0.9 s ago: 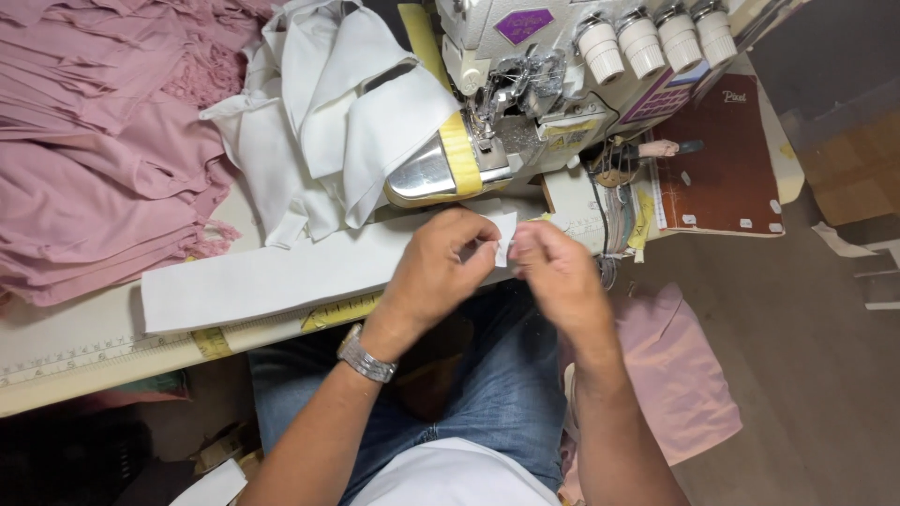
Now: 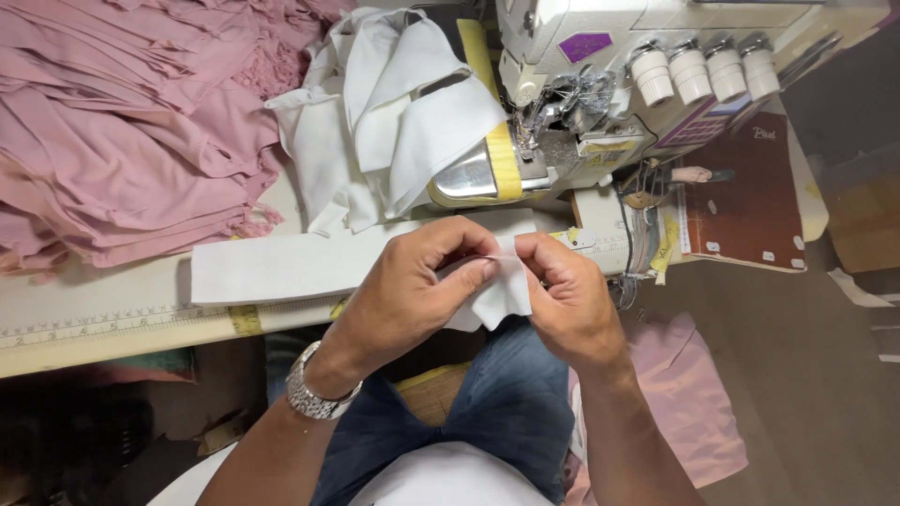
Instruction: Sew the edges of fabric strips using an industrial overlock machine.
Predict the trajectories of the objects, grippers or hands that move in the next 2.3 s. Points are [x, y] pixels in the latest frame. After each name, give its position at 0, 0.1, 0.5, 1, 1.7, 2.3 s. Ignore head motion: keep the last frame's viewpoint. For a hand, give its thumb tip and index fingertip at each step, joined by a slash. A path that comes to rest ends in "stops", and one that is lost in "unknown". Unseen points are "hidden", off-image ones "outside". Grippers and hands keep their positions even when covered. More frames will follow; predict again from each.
white fabric strip: [489, 291] [494, 293] [481, 296] [523, 227] [492, 165] [451, 135]
left hand: [491, 265]/[495, 266] [504, 261]/[497, 266] [496, 260]/[482, 264] [527, 200]/[535, 197] [497, 148]/[506, 152] [524, 253]/[532, 238]
right hand: [503, 262]/[493, 264] [509, 261]/[498, 266] [509, 270]/[495, 274] [551, 205]/[546, 195] [544, 188]/[553, 180] [596, 243]/[595, 235]

